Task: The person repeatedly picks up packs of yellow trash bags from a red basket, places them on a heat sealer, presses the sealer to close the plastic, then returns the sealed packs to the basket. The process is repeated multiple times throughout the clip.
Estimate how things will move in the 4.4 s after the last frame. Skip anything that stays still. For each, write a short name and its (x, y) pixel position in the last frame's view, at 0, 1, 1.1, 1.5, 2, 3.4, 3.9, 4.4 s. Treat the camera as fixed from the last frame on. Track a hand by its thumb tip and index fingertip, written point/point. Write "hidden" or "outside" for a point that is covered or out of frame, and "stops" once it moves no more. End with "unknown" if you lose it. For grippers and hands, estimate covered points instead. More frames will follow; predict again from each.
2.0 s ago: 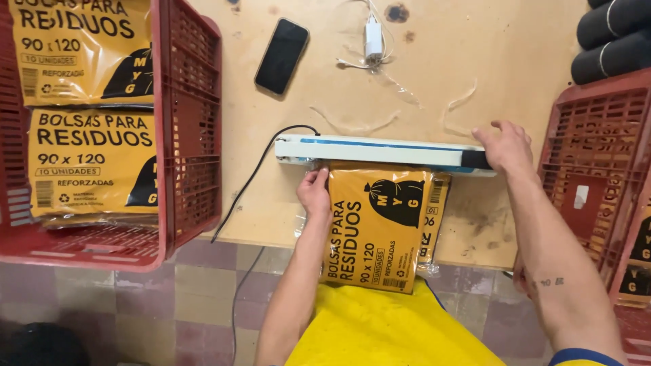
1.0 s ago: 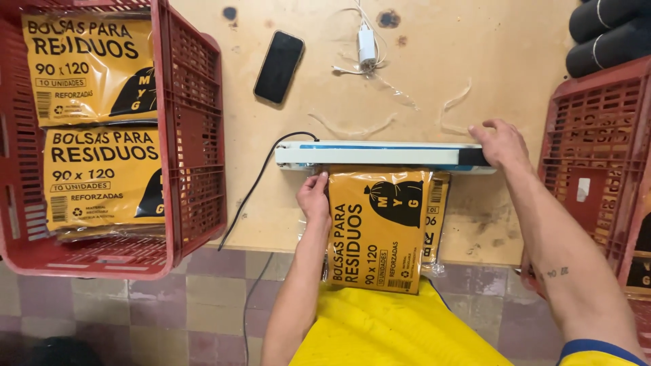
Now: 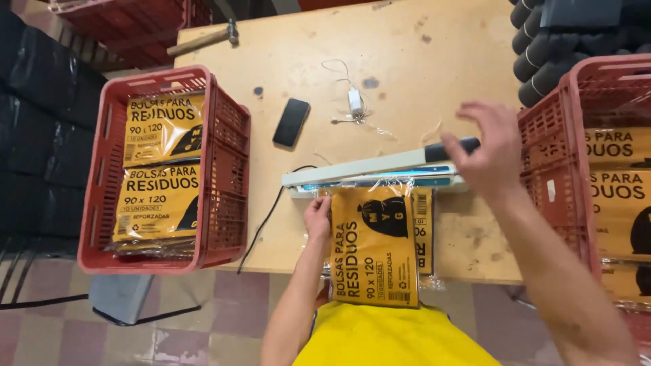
heat sealer arm with black handle: (381, 164) (359, 166) stops
yellow trash bag pack: (372, 244) (282, 262) (266, 266) (229, 203) (149, 116) hidden (150, 116) (150, 116)
yellow trash bag pack: (623, 213) hidden hidden hidden hidden (598, 209) (615, 198) outside
left hand: (334, 198)/(334, 201) (200, 281)/(212, 273) (161, 271)/(171, 263) (51, 261)/(102, 222) (88, 149)/(79, 144) unknown
right hand: (437, 137)/(455, 118) (297, 272)/(289, 258) (282, 266)/(286, 257) (239, 203)/(250, 171) (211, 105)/(220, 96) (593, 224)/(613, 257) (601, 211)/(601, 217) outside

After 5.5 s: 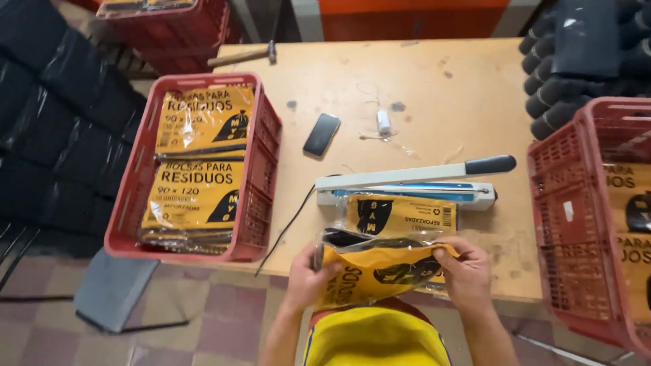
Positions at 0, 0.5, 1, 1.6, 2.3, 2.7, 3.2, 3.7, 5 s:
heat sealer arm with black handle: (415, 174) (415, 174) (415, 174) (415, 174) (415, 174) (419, 183) (413, 198) (410, 201) (408, 185)
yellow trash bag pack: (384, 270) (405, 261) (403, 255) (405, 252) (405, 246) (404, 244) (404, 242) (404, 240) (407, 250)
left hand: (340, 263)/(338, 247) (359, 219)/(355, 216) (367, 207)/(362, 207) (368, 199)/(364, 202) (361, 195)/(359, 199) (359, 199)/(359, 200) (365, 205)/(364, 208) (364, 213)/(361, 211) (388, 226)/(377, 216)
right hand: (439, 250)/(434, 246) (447, 222)/(450, 219) (442, 203)/(443, 204) (449, 206)/(449, 206) (449, 200)/(457, 203) (492, 153)/(507, 150) (484, 172)/(490, 175) (476, 173)/(485, 180) (477, 152)/(492, 153)

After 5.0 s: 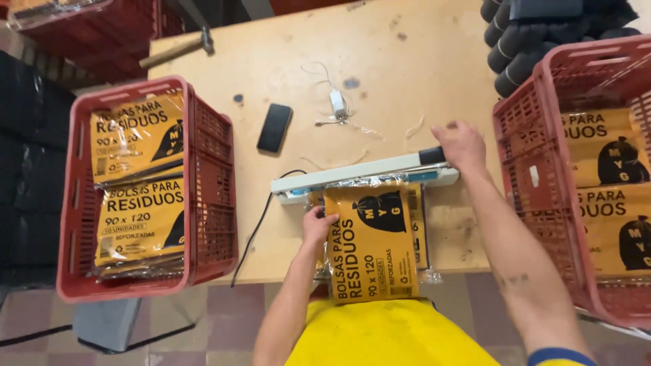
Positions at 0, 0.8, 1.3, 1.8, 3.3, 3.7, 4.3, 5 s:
yellow trash bag pack: (370, 242) (300, 274) (152, 249) (135, 222) stops
yellow trash bag pack: (615, 230) (615, 230) (615, 230) (615, 230) (615, 230) (614, 238) (550, 243) (137, 363)
left hand: (347, 220)/(337, 210) (292, 287)/(286, 274) outside/(40, 285) (89, 251)/(75, 239) unknown
right hand: (430, 127)/(447, 124) (317, 294)/(308, 265) (204, 227)/(211, 201) (195, 187)/(198, 178) (578, 207)/(565, 192) (601, 214)/(594, 218) outside (338, 331)/(389, 236)

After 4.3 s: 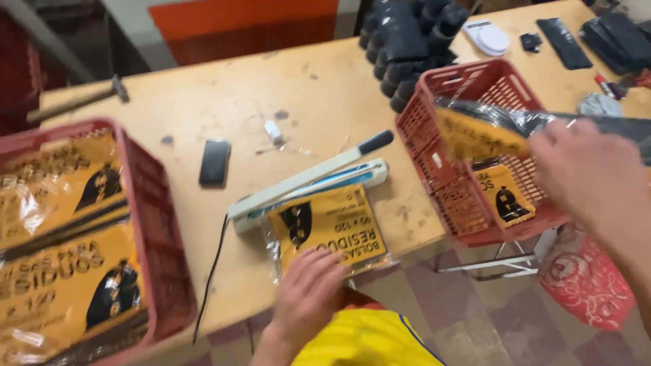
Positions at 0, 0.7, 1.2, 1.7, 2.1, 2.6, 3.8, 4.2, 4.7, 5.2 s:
heat sealer arm with black handle: (310, 175) (310, 175) (310, 175) (310, 175) (310, 175) (310, 175) (310, 175) (328, 190) (326, 205) (326, 205)
yellow trash bag pack: (509, 132) (294, 295) (343, 245) (357, 231) (347, 240) (343, 243) (339, 241) stops
left hand: (344, 280)/(348, 268) (270, 324)/(264, 326) (306, 256)/(299, 241) (311, 223)/(316, 221) (306, 212)/(303, 213) (291, 205)/(292, 208) (278, 212)/(279, 214) stops
right hand: (546, 156)/(547, 153) (381, 271)/(388, 195) (369, 230)/(365, 212) (389, 184)/(382, 183) (368, 182)/(367, 178) (357, 184)/(359, 186) (381, 147)/(385, 149) (383, 146)/(385, 142) (384, 155)/(381, 151) (379, 157)/(377, 153)

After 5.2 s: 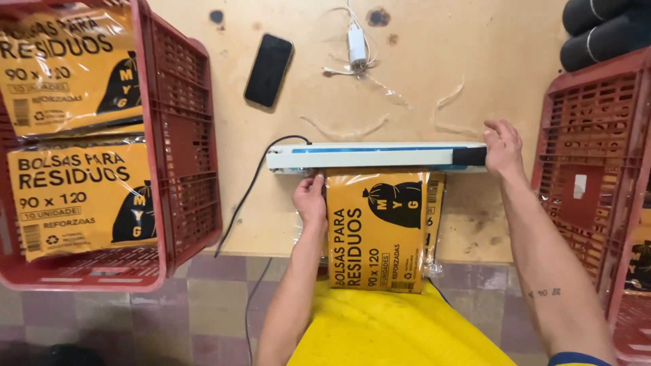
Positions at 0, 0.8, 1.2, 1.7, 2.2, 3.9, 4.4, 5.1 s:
heat sealer arm with black handle: (387, 158) (391, 135) (397, 170) (378, 153) stops
yellow trash bag pack: (374, 231) (375, 219) (371, 231) (297, 268) (236, 273) (65, 42) stops
yellow trash bag pack: (640, 264) (640, 264) (640, 264) (640, 264) (640, 264) (640, 264) (575, 250) outside
left hand: (322, 176)/(322, 181) (335, 188)/(332, 184) (338, 246)/(339, 245) (229, 364)/outside outside unknown
right hand: (487, 131)/(486, 122) (487, 120)/(490, 121) (469, 226)/(479, 209) (301, 309)/(277, 280) (220, 321)/(227, 273) (607, 243)/(637, 234) (581, 211)/(583, 204) outside

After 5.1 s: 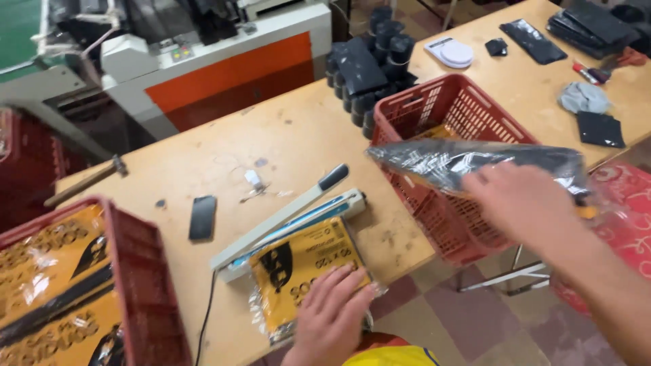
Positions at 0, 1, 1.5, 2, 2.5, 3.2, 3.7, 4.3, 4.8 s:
heat sealer arm with black handle: (282, 217) (282, 217) (282, 217) (282, 217) (282, 217) (282, 217) (298, 215) (304, 225) (305, 232)
yellow trash bag pack: (483, 171) outside (294, 313) (306, 281) (312, 275) (301, 272) (297, 272) (300, 268) (303, 262)
left hand: (362, 301)/(371, 285) outside (269, 324)/(273, 324) (271, 268)/(264, 259) (271, 265)/(273, 266) (264, 262)/(266, 265) stops
right hand: (493, 205)/(483, 193) (309, 353)/(301, 317) (354, 250)/(351, 262) (334, 268)/(334, 260) (327, 242)/(334, 243) (330, 216)/(333, 216) (345, 160)/(348, 154) (336, 183)/(348, 175) (340, 185)/(352, 180)

